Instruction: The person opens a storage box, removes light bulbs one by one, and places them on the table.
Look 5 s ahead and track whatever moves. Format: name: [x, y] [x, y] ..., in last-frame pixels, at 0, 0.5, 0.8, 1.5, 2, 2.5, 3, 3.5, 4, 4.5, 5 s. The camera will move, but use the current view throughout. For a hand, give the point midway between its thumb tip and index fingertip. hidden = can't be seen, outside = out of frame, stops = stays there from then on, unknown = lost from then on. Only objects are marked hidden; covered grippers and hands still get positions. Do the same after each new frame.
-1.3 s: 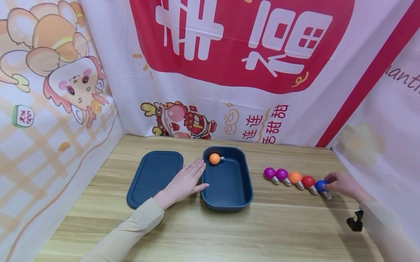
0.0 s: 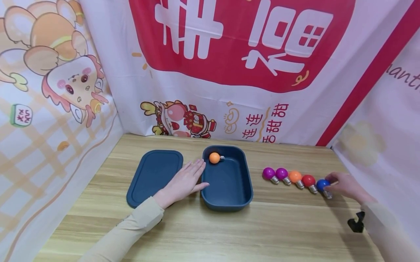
right hand: [321, 184] [320, 184] [321, 184] [322, 182] [316, 174] [297, 167] [274, 159] [250, 154] [232, 153] [220, 154] [213, 155]

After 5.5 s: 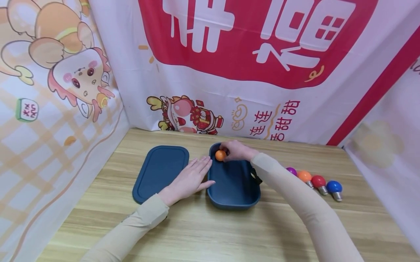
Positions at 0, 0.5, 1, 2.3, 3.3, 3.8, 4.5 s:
orange light bulb: [221, 156] [223, 159] [223, 162] [263, 157] [291, 182] [294, 189] [295, 190]
right hand: [219, 155] [219, 159] [219, 162] [258, 159] [286, 182] [289, 189] [290, 187]

